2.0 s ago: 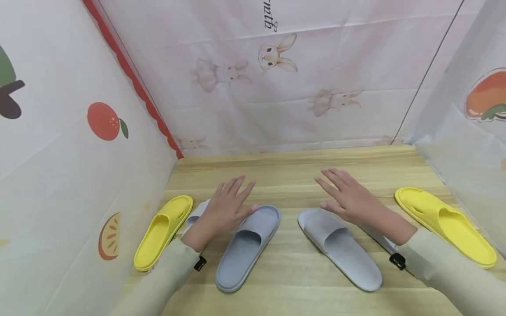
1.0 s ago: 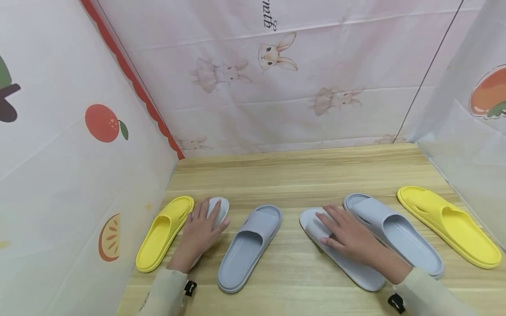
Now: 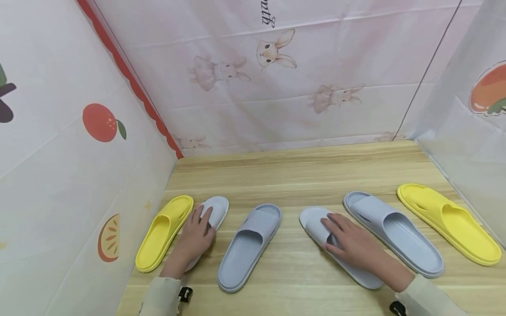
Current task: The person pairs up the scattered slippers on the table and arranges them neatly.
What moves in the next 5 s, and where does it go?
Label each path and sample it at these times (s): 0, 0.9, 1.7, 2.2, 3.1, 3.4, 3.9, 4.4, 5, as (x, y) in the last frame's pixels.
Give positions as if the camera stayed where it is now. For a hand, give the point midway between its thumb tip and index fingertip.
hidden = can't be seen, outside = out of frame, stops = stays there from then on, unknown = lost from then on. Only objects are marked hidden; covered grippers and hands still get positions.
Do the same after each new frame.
light gray slipper: (205, 227) (210, 225) (222, 216) (226, 212) (235, 207) (236, 205) (240, 201) (244, 198) (249, 191)
light gray slipper: (339, 246) (338, 243) (334, 237) (331, 234) (328, 227) (327, 225) (326, 221) (324, 217) (321, 214)
left hand: (209, 216) (214, 212) (226, 201) (231, 197) (239, 191) (241, 188) unknown
right hand: (319, 232) (316, 227) (314, 220) (312, 216) (310, 209) (309, 207) (308, 204) (306, 200) (305, 197)

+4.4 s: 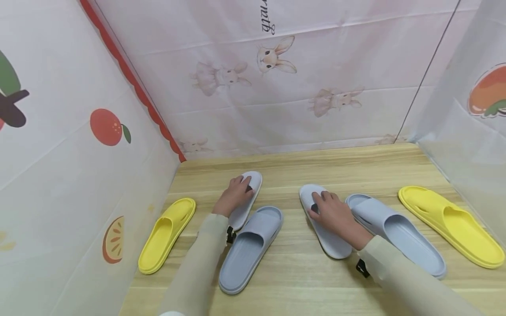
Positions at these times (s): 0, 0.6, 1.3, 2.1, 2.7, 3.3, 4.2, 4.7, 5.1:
light gray slipper: (245, 199) (249, 193) (257, 186) (269, 182) (279, 180) (284, 180) (287, 177) stops
light gray slipper: (324, 219) (322, 216) (320, 210) (316, 200) (312, 189) (309, 181) (308, 175) stops
left hand: (249, 183) (253, 177) (259, 171) (271, 168) (280, 166) (284, 166) (288, 162) stops
right hand: (307, 202) (305, 199) (305, 192) (304, 183) (301, 173) (300, 167) (299, 162) (300, 159) (299, 157)

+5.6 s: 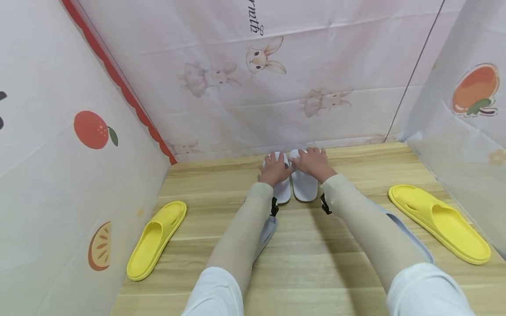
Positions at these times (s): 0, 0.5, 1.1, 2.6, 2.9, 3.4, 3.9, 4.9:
blue-gray thick-soled slipper: (262, 240) (262, 240) (262, 240) (262, 240) (228, 269) (227, 268) (223, 271) (224, 283)
blue-gray thick-soled slipper: (401, 230) (401, 230) (401, 230) (401, 230) (377, 247) (367, 254) (340, 264) (291, 267)
left hand: (285, 159) (288, 175) (286, 185) (265, 224) (257, 227) (254, 235) (254, 238) (256, 242)
right hand: (292, 155) (299, 165) (305, 178) (357, 216) (361, 219) (358, 229) (339, 238) (296, 241)

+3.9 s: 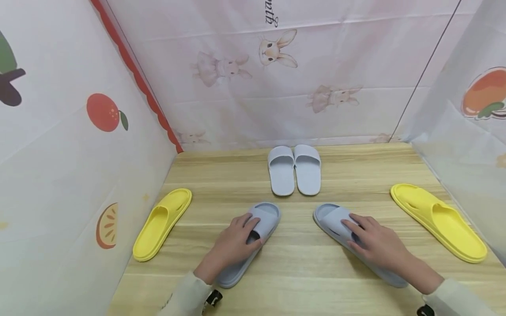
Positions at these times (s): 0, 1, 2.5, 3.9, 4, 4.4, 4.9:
blue-gray thick-soled slipper: (249, 243) (253, 253) (246, 246) (228, 219) (228, 217) (228, 209) (227, 199)
blue-gray thick-soled slipper: (358, 241) (315, 241) (276, 243) (254, 216) (254, 214) (252, 206) (252, 196)
left hand: (258, 228) (260, 231) (244, 223) (230, 198) (230, 196) (230, 189) (229, 182)
right hand: (341, 231) (300, 232) (260, 223) (244, 199) (243, 198) (242, 189) (242, 182)

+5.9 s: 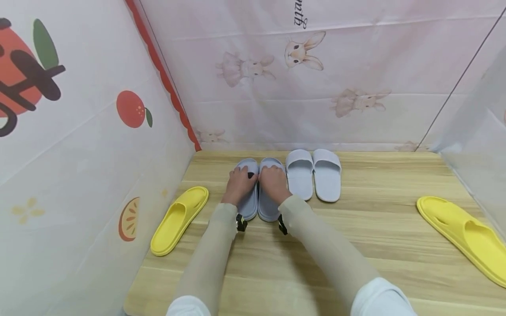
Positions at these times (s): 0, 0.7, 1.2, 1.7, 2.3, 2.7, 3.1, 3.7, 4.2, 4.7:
blue-gray thick-soled slipper: (247, 189) (248, 183) (248, 179) stops
blue-gray thick-soled slipper: (271, 189) (271, 183) (271, 178) stops
left hand: (248, 171) (249, 164) (250, 161) (250, 160) (242, 159) (211, 176) (191, 193) (189, 200) (187, 204) (192, 213)
right hand: (261, 175) (261, 169) (262, 165) (262, 163) (269, 157) (320, 164) (392, 180) (441, 209) (444, 212) (443, 213)

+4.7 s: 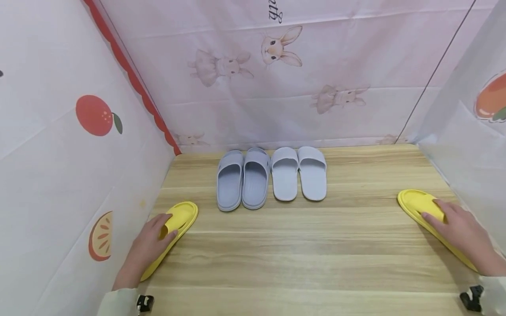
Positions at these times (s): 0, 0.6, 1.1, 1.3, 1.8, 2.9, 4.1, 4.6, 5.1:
yellow slipper: (167, 239) (183, 243) (202, 247) (210, 249) (232, 244) (280, 235) (322, 232) (335, 227) (345, 224)
yellow slipper: (445, 230) (444, 232) (445, 232) (444, 233) (441, 235) (435, 240) (430, 247) (424, 250) (414, 248)
left hand: (172, 223) (189, 231) (208, 237) (217, 239) (238, 237) (290, 231) (333, 223) (346, 215) (355, 210)
right hand: (425, 205) (426, 206) (428, 207) (428, 210) (424, 212) (416, 218) (409, 225) (404, 226) (396, 224)

